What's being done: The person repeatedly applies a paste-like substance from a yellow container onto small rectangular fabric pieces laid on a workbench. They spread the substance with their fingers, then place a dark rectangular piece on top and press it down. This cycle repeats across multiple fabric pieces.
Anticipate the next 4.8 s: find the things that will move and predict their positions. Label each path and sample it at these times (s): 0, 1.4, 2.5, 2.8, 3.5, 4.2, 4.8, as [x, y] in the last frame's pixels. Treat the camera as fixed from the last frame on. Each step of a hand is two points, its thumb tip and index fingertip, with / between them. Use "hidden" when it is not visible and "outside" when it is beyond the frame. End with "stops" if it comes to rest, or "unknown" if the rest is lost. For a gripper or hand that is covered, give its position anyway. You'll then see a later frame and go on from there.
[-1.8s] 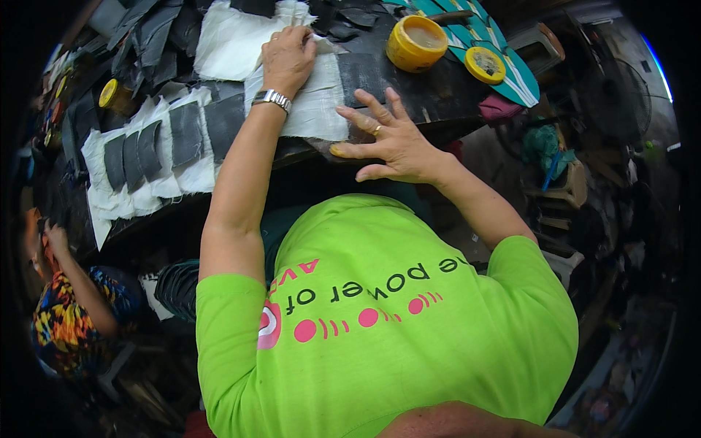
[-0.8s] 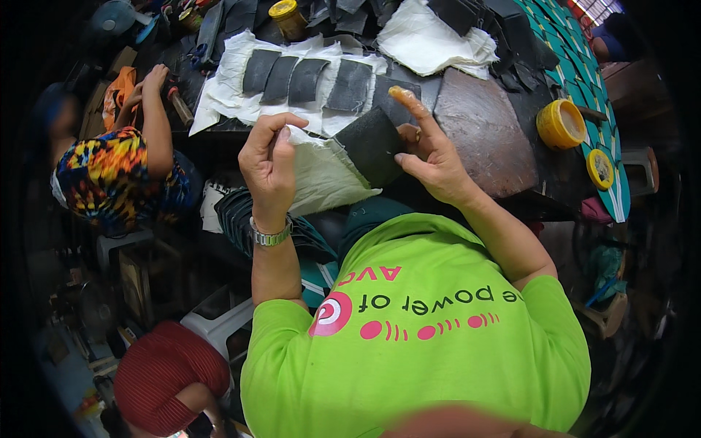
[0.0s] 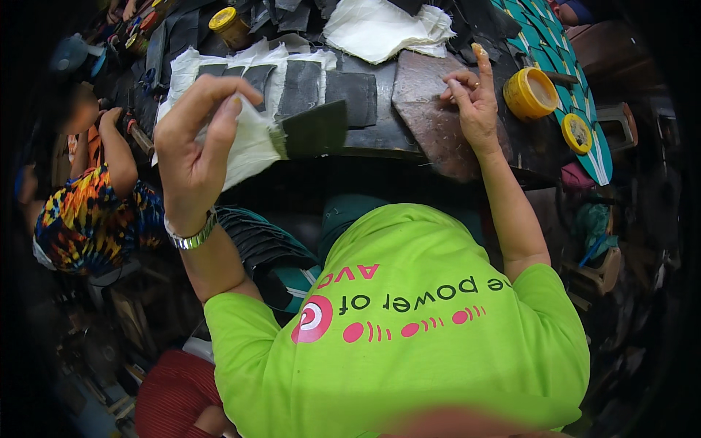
white fabric piece with black rectangular tab: [268, 138] [313, 89] stops
white fabric piece with black rectangular tab: [383, 22] [388, 14] [432, 109] [430, 110] [438, 109] [432, 112] [429, 111]
left hand: [235, 99]/[251, 95] outside [451, 116]/[454, 92] [457, 128]/[455, 90] [463, 117]/[458, 80] [433, 149]/[439, 71] [428, 153]/[436, 68]
right hand: [451, 83]/[471, 47] [443, 84]/[469, 53] [467, 96]/[485, 55] [454, 73]/[454, 36] [533, 76]/[541, 71] [467, 112]/[454, 92] [448, 142]/[439, 107]

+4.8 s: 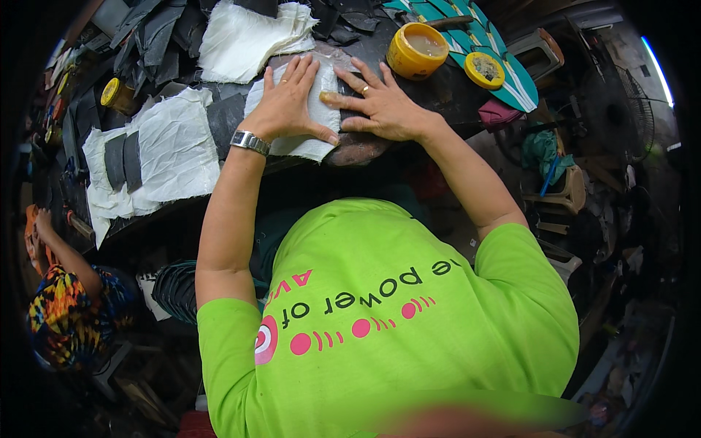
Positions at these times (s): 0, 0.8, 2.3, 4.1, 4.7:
white fabric piece with black rectangular tab: [311, 107] [311, 110] [312, 107] [315, 106] [316, 90]
left hand: [329, 147]/[313, 61] [324, 151]/[325, 67] [328, 127]/[322, 68] [308, 73]/[305, 56] [306, 43]/[300, 40]
right hand: [343, 129]/[324, 98] [353, 111]/[338, 83] [366, 108]/[359, 75] [402, 44]/[379, 48] [417, 56]/[440, 68]

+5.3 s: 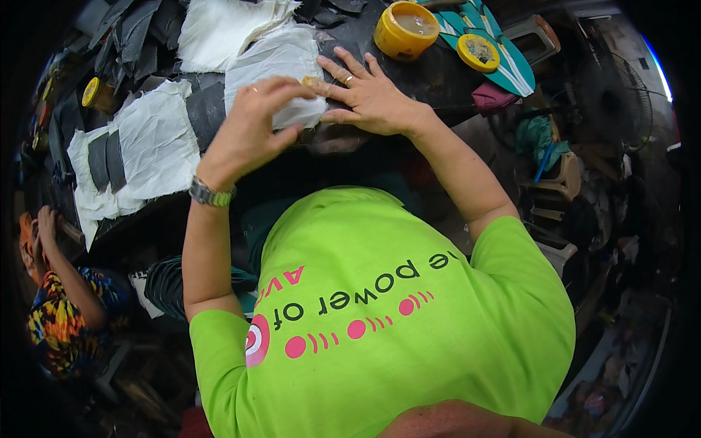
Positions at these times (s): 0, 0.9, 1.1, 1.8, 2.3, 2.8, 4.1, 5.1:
white fabric piece with black rectangular tab: [296, 79] [294, 83] [295, 81] [299, 83] [258, 56] [134, 151] [142, 151] [142, 151]
white fabric piece with black rectangular tab: [222, 26] [222, 26] [222, 26] [222, 26] [222, 26] [222, 26] [216, 11] [293, 88]
left hand: [292, 127]/[306, 96] [324, 128]/[320, 116] [297, 93]/[291, 81] [267, 95]/[257, 74] [244, 76]/[220, 49] [113, 159]/[95, 140] [273, 98]/[269, 75] [310, 123]/[311, 96]
right hand: [324, 120]/[307, 82] [339, 134]/[312, 109] [341, 153]/[314, 124] [356, 52]/[359, 15] outside [173, 109]/[158, 72] outside [405, 14]/[422, 9]

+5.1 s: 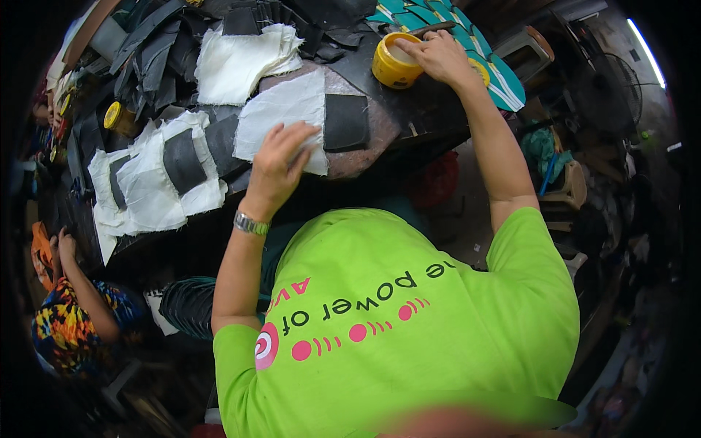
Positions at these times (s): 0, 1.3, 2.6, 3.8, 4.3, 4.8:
left hand: [316, 152]/[317, 127] [320, 139]/[298, 81] [304, 104]/[302, 90] [299, 107]/[297, 87] [304, 113]/[295, 87] [305, 113]/[297, 87]
right hand: [398, 43]/[414, 36] [327, 131]/[312, 102] [336, 156]/[322, 150] [344, 164]/[319, 138] [391, 46]/[412, 43] [374, 97]/[360, 100]

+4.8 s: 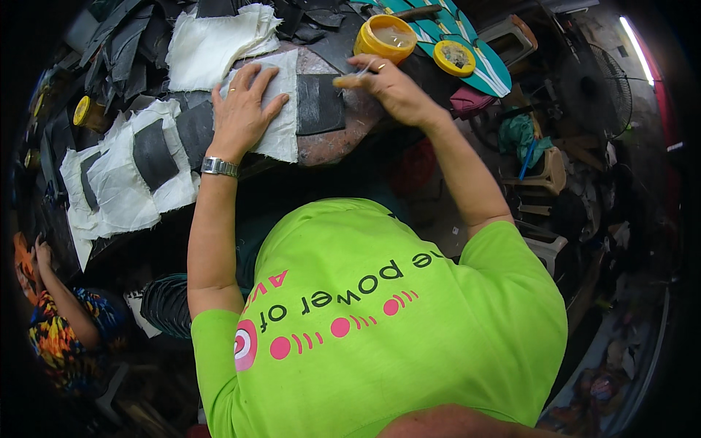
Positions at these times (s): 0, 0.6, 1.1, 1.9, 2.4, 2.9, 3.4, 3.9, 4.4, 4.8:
white fabric piece with black rectangular tab: [277, 107] [278, 111] [271, 116] [275, 108] [278, 110] [230, 152] [74, 241] [102, 183] [67, 202] [67, 202]
left hand: [282, 97]/[274, 69] [281, 99]/[272, 69] [282, 101]/[274, 67] [279, 75]/[272, 65] [279, 75]/[271, 64] [247, 102]/[241, 81] [66, 205]/[49, 175] [96, 149]/[94, 119] [159, 108]/[154, 84] [232, 120]/[228, 101]
right hand: [357, 79]/[340, 82] [337, 146]/[314, 121] [317, 140]/[294, 119] [345, 123]/[330, 97] [349, 133]/[336, 91] [331, 66]/[346, 7] [112, 201]/[84, 129] [195, 159]/[174, 94] outside outside

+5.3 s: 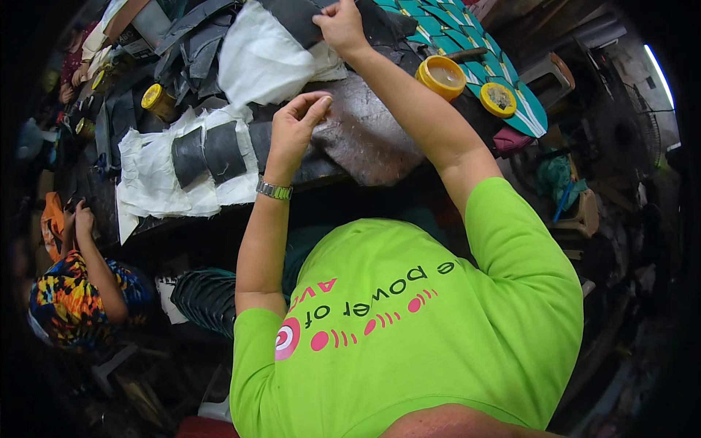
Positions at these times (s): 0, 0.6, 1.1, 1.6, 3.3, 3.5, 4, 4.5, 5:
white fabric piece with black rectangular tab: [274, 46] [272, 55] [148, 132] [189, 159] [337, 136] [336, 137] [335, 138] [324, 135] [336, 137]
left hand: [325, 99]/[328, 95] [279, 45]/[272, 51] [139, 170]/[143, 156] [180, 190]/[177, 178] [364, 156]/[342, 98] [362, 146]/[341, 96] [340, 120]/[339, 96] [342, 125]/[341, 98] [362, 143]/[349, 99]
right hand: [316, 18]/outside [300, 23]/[313, 11] [353, 136]/[344, 91] [333, 141]/[343, 92] [362, 128]/[352, 115] [350, 135]/[351, 96] [364, 181]/[346, 161] [438, 65]/[446, 68] [418, 104]/[407, 114]

